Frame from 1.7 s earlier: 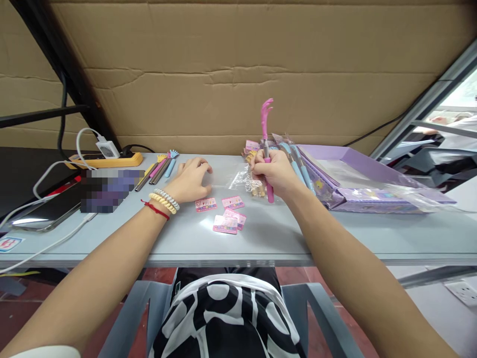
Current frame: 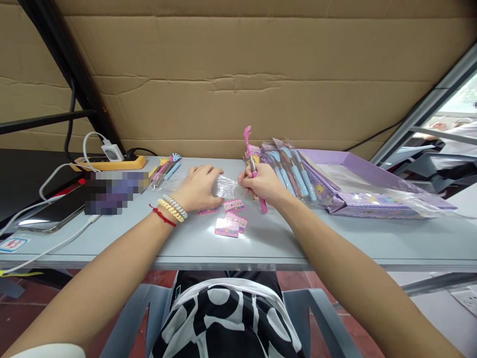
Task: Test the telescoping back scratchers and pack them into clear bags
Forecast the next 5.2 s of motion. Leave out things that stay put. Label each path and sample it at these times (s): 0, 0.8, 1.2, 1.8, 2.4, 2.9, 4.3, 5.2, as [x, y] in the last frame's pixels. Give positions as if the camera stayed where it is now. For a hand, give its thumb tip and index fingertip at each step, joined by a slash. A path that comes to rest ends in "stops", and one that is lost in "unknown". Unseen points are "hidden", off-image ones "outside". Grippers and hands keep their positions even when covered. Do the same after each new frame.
pink telescoping back scratcher: [253, 171] [251, 173] [248, 176] [246, 175] [247, 174] [247, 173] [256, 173] [250, 181]
long clear plastic bag: [209, 186] [201, 186] [199, 187] [194, 187] [191, 186] [188, 184] [178, 176] [176, 178]
left hand: [223, 198]/[223, 176] [229, 195]/[229, 179] [230, 195]/[232, 180] [230, 197]/[236, 177] [227, 191]/[227, 183] [222, 189]/[221, 182] [204, 179]/[209, 171] [210, 187]/[213, 177]
right hand: [242, 185]/[253, 177] [238, 189]/[240, 168] [235, 190]/[234, 171] [225, 189]/[234, 179] [226, 188]/[237, 179] [229, 185]/[238, 181] [263, 181]/[268, 184] [259, 188]/[260, 187]

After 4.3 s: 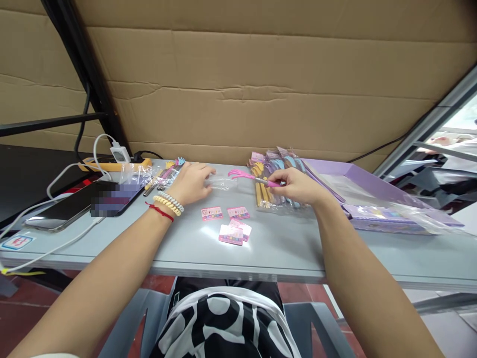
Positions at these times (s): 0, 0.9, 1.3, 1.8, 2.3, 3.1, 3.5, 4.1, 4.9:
pink telescoping back scratcher: [261, 181] [255, 189] [252, 187] [247, 186] [245, 186] [244, 188] [279, 162] [277, 174] [241, 177]
long clear plastic bag: [183, 181] [182, 182] [182, 182] [181, 182] [178, 182] [182, 184] [221, 192] hidden hidden
left hand: [209, 185]/[214, 177] [215, 193]/[217, 183] [215, 195]/[218, 184] [214, 193]/[215, 182] [213, 193]/[215, 180] [216, 195]/[217, 184] [218, 191]/[228, 190] [229, 189]/[237, 186] [233, 182]/[227, 187]
right hand: [268, 190]/[272, 192] [263, 196]/[265, 195] [259, 192]/[264, 195] [263, 193]/[260, 193] [261, 192]/[261, 192] [257, 194]/[259, 194] [282, 175]/[285, 176] [264, 170]/[250, 178] [257, 164]/[256, 172]

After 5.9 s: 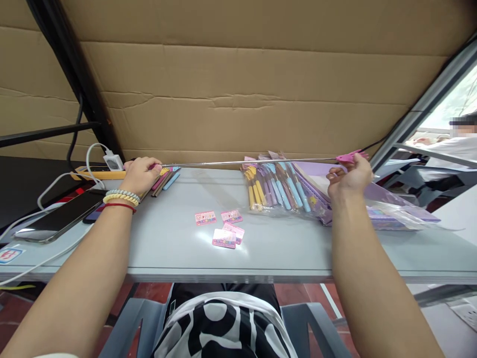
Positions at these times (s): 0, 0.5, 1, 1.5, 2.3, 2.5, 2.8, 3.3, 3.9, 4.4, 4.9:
pink telescoping back scratcher: [250, 162] [252, 170] [231, 176] [221, 189] [224, 189] [226, 189] [226, 189] [238, 177] [258, 168] [255, 167] [251, 167]
left hand: [160, 166]/[161, 169] [163, 168]/[164, 172] [208, 178]/[200, 184] [218, 188]/[210, 193] [222, 191]/[218, 194] [226, 192]/[222, 196] [228, 192]/[222, 198] [216, 187]/[205, 194] [172, 167]/[151, 175] [155, 156]/[149, 170] [148, 154]/[148, 166]

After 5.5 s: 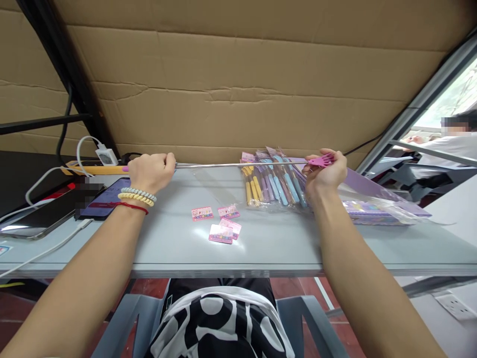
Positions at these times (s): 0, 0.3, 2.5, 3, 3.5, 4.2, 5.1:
pink telescoping back scratcher: [231, 165] [221, 165] [242, 158] [245, 159] [245, 165] [246, 166] [220, 174]
left hand: [168, 156]/[165, 167] [171, 157]/[168, 170] [153, 155]/[157, 157] [155, 156]/[161, 157] [157, 163]/[156, 164] [166, 163]/[153, 172] [195, 171]/[187, 177]
right hand: [335, 154]/[325, 151] [306, 148]/[291, 154] [349, 160]/[344, 159] [350, 161]/[354, 165] [349, 158]/[348, 160] [359, 165]/[360, 159] [260, 170]/[255, 180]

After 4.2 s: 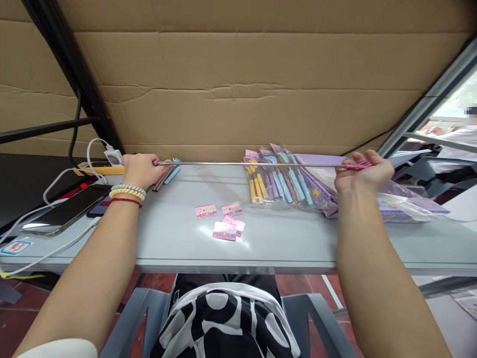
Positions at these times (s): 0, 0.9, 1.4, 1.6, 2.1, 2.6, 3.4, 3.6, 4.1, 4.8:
pink telescoping back scratcher: [250, 164] [223, 173] [226, 180] [244, 169] [283, 166] [256, 196] [271, 169] [267, 172] [259, 177] [259, 177]
long clear plastic bag: [214, 183] [214, 183] hidden hidden hidden [227, 200] [217, 157] [194, 157] [186, 153] [177, 152]
left hand: [170, 162]/[158, 171] [199, 170]/[191, 176] [220, 182]/[213, 183] [212, 177]/[204, 182] [231, 198]/[225, 191] [233, 212]/[223, 208] [235, 185]/[228, 197] [230, 179]/[235, 177] [226, 194]/[227, 166] [228, 202]/[224, 176]
right hand: [368, 160]/[369, 154] [263, 167]/[258, 177] [244, 175]/[248, 190] [268, 156]/[264, 172] [279, 149]/[274, 171] [236, 200]/[253, 207] [245, 178]/[269, 183] [244, 183]/[267, 184] [239, 191]/[261, 188] [239, 190]/[262, 188]

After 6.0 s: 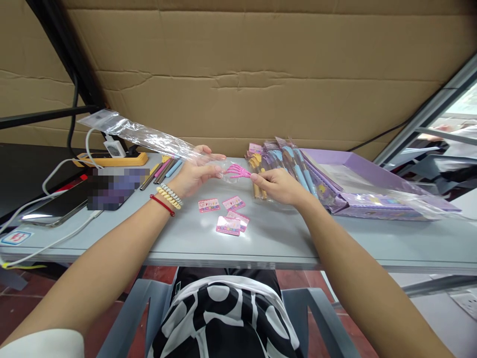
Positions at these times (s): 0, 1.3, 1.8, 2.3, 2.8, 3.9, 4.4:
pink telescoping back scratcher: [259, 179] [246, 182] [243, 183] [231, 170] [228, 170] [216, 166] [204, 164]
long clear plastic bag: [158, 142] [171, 149] [175, 152] [160, 147] [162, 146] [186, 156] [177, 149]
left hand: [222, 171]/[210, 153] [235, 179]/[231, 167] [236, 178]/[230, 169] [218, 159]/[211, 155] [224, 165]/[216, 161] [220, 162]/[218, 163] [231, 180]/[231, 180]
right hand: [250, 177]/[271, 188] [239, 181]/[238, 174] [238, 182]/[239, 170] [244, 182]/[251, 184] [241, 185]/[250, 179] [254, 190]/[251, 175] [241, 196]/[246, 186]

